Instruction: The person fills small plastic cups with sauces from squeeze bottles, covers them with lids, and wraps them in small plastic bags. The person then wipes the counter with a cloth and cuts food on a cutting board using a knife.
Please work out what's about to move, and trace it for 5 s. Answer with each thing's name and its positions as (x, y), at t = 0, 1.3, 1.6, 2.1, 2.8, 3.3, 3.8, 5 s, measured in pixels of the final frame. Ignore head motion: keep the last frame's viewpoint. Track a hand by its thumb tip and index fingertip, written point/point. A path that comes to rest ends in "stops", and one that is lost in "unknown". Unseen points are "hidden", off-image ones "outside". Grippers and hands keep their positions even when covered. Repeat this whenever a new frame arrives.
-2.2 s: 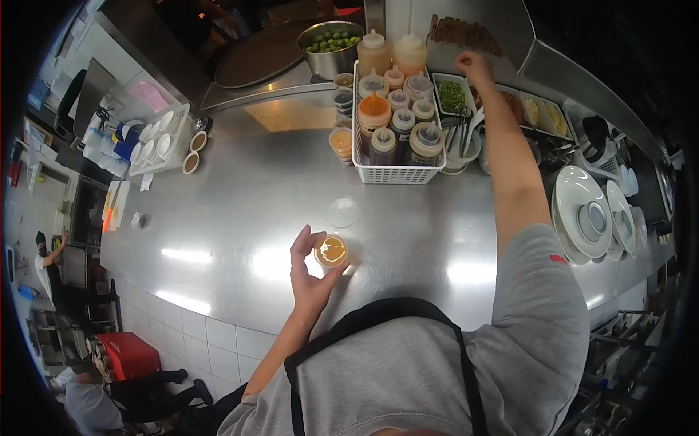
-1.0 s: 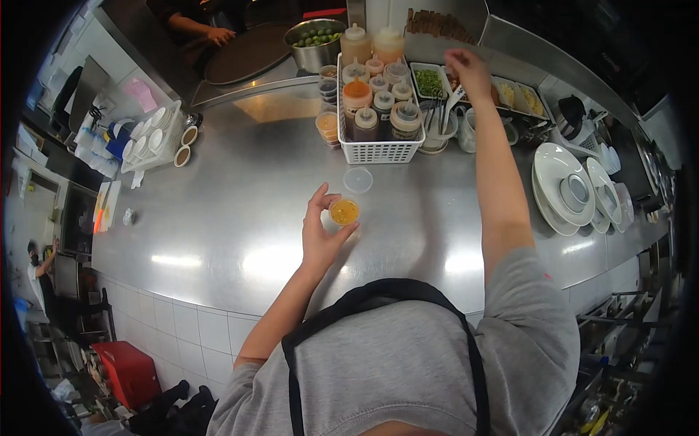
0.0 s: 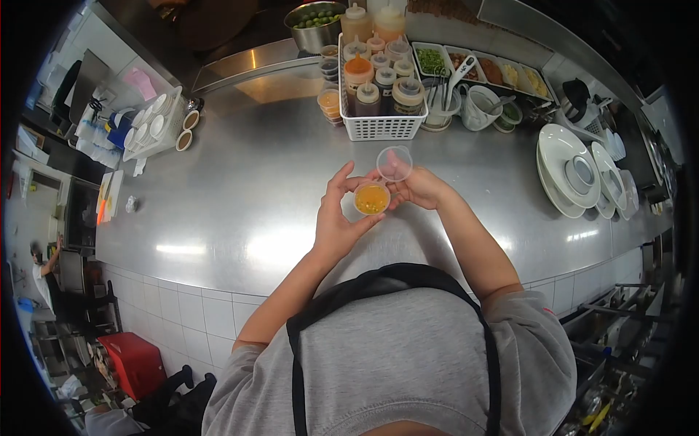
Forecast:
clear plastic sauce cup with hinged lid: (372, 198) (325, 230) (331, 225) stops
left hand: (381, 217)/(349, 164) (336, 229)/(320, 221) (257, 260)/(227, 263) (167, 285)/(165, 278) (78, 215)/(79, 211) (73, 133)/(70, 137) (68, 122)/(69, 123) (140, 167)/(139, 169)
right hand: (387, 156)/(371, 180) (309, 214)/(327, 221) (271, 215)/(273, 196) (221, 232)/(219, 216) (205, 214)/(203, 204) (196, 224)/(195, 214) stops

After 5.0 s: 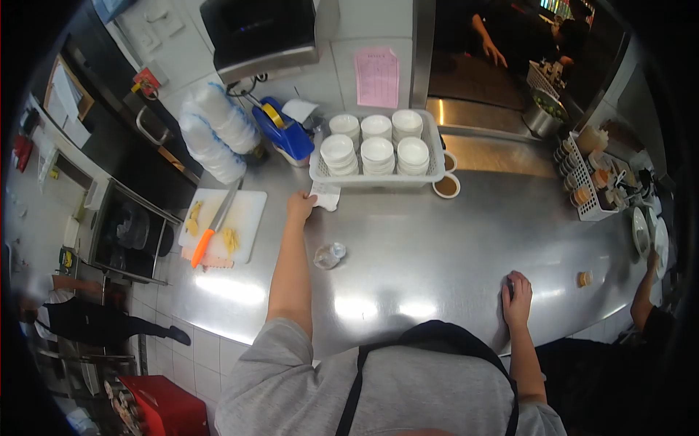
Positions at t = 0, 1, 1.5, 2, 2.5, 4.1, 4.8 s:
white paper slip: (325, 196) outside outside (312, 5) (312, 5) hidden hidden
small clear plastic bag: hidden hidden hidden hidden (192, 109) (399, 226) (492, 309)
left hand: (317, 197)/(308, 200) outside outside (152, 22)/(128, 30) (203, 105)/(186, 113) (415, 247)/(412, 223) (491, 326)/(490, 329)
right hand: (507, 287)/(512, 276) (509, 290)/(515, 279) (508, 291)/(515, 280) (509, 292)/(514, 281) (507, 289)/(512, 278) (522, 268)/(499, 262) (504, 304)/(510, 291)

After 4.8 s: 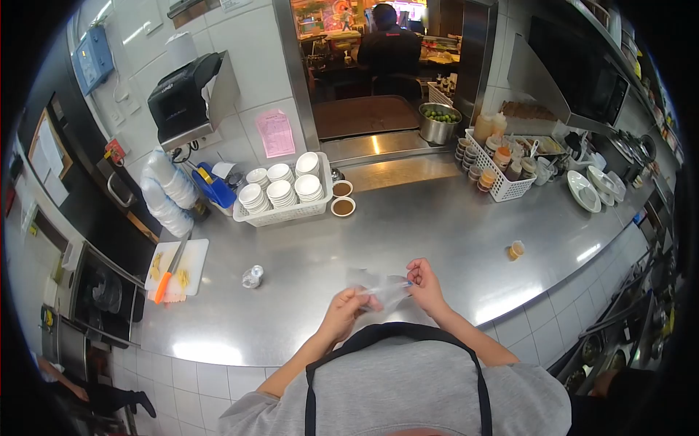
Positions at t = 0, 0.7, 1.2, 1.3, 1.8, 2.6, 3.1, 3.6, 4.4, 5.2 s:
clear plastic sauce cup with hinged lid: (514, 251) (514, 251) (514, 251) (514, 251) (514, 251) (486, 259) (397, 307) (395, 301) hidden hidden
small clear plastic bag: (378, 287) (433, 291) (408, 295) (420, 297) (405, 294) (406, 308) (396, 302) (395, 299) (391, 297) (304, 230)
left hand: (369, 296)/(370, 299) (428, 310)/(431, 292) (384, 302)/(390, 285) (409, 309)/(413, 289) (378, 294)/(381, 279) (382, 305)/(382, 305) (393, 317)/(389, 293) (406, 309)/(400, 270) (376, 312)/(376, 286) (299, 259)/(295, 245)
right hand: (400, 286)/(402, 272) (431, 277)/(431, 258) (421, 297)/(414, 276) (425, 294)/(417, 276) (421, 294)/(417, 279) (489, 261)/(492, 252) (408, 321)/(399, 305) (404, 318)/(398, 308) (412, 304)/(405, 301) (427, 295)/(427, 288)

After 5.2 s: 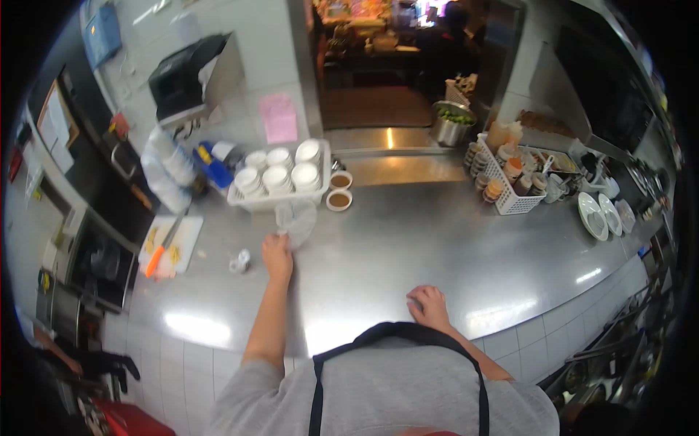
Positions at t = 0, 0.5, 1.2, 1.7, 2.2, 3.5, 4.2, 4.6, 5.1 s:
small clear plastic bag: (295, 221) (252, 240) stops
left hand: (287, 249)/(284, 235) (266, 278)/(267, 266) (239, 243)/(234, 231) (281, 289)/(268, 271) (339, 301)/(341, 294) (438, 287)/(443, 286) (538, 265)/(542, 263) (545, 254)/(547, 252) (567, 260)/(569, 257)
right hand: (411, 305)/(411, 297) (408, 298)/(408, 292) (409, 300)/(412, 292) (416, 330)/(421, 320) (461, 307)/(465, 300) (531, 269)/(532, 268) (578, 250)/(575, 250) (606, 195)/(608, 191) (599, 172)/(604, 162)

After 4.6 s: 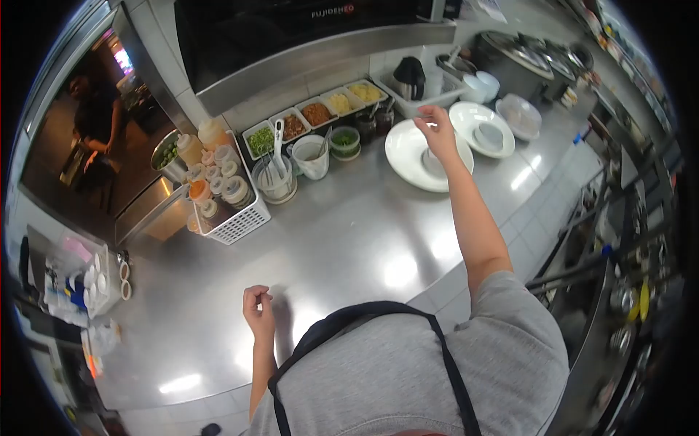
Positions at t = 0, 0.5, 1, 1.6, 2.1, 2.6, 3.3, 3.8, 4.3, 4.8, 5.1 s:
clear plastic sauce cup with hinged lid: hidden hidden (451, 67) (352, 245) (269, 299) (232, 320) (225, 314) (251, 313) (276, 290) (270, 275) (272, 252)
empty clear plastic cup with hinged lid: hidden hidden hidden (363, 229) (355, 175) (362, 172) stops
large squeeze bottle of orange sauce: (212, 134) (212, 134) (212, 134) (212, 134) (212, 134) (210, 134) (141, 158) (358, 173) (338, 211) (325, 205) (328, 222)
left hand: (263, 295)/(266, 292) (329, 281)/(330, 275) (342, 267)/(343, 259) (357, 256)/(355, 255) (269, 312)/(269, 307) (240, 322)/(239, 326) (234, 318)/(232, 324) (258, 319)/(254, 324) (283, 294)/(274, 297) (282, 276)/(261, 272) (286, 255)/(259, 243)
right hand: (414, 120)/(420, 111) (434, 76)/(438, 58) (444, 67)/(451, 57) (357, 244)/(349, 230) (332, 194)/(322, 173) (206, 139)/(209, 107) (140, 151)/(134, 112) (408, 103)/(402, 85) (333, 191)/(348, 152) (315, 218)/(330, 172) (324, 237)/(303, 200)

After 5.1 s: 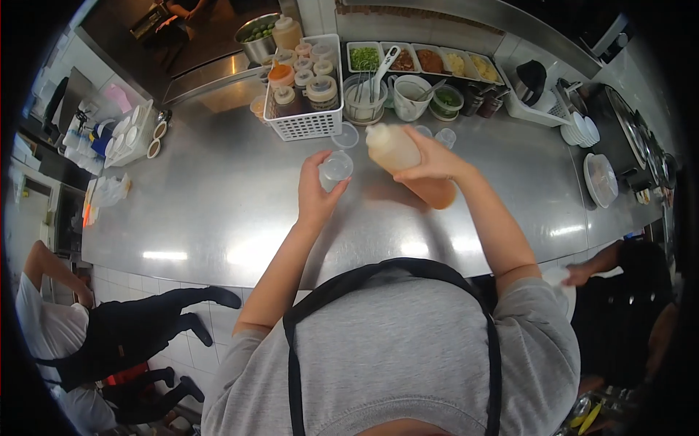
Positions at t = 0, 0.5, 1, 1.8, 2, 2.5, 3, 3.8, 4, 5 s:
clear plastic sauce cup with hinged lid: (335, 168) (353, 184) (350, 179) (335, 166) (312, 166) (287, 184) (292, 189) (308, 176) (324, 170) (360, 193)
large squeeze bottle of orange sauce: (411, 167) (420, 180) (419, 169) (410, 162) (388, 110) outside (322, 30) (315, 27) stops
left hand: (347, 178)/(327, 152) (359, 200)/(346, 170) (359, 193)/(338, 163) (347, 178)/(319, 149) (326, 177)/(294, 151) (302, 194)/(268, 174) (306, 198)/(273, 179) (322, 186)/(293, 164) (336, 180)/(310, 156) (368, 209)/(342, 174)
right hand: (399, 179)/(393, 133) (410, 202)/(391, 167) (409, 191)/(390, 157) (404, 178)/(380, 141) (384, 126)/(359, 83) (306, 19)/outside (319, 42)/(328, 21) (351, 43)/(352, 39) (334, 121)/(329, 116) (368, 166)/(356, 175)

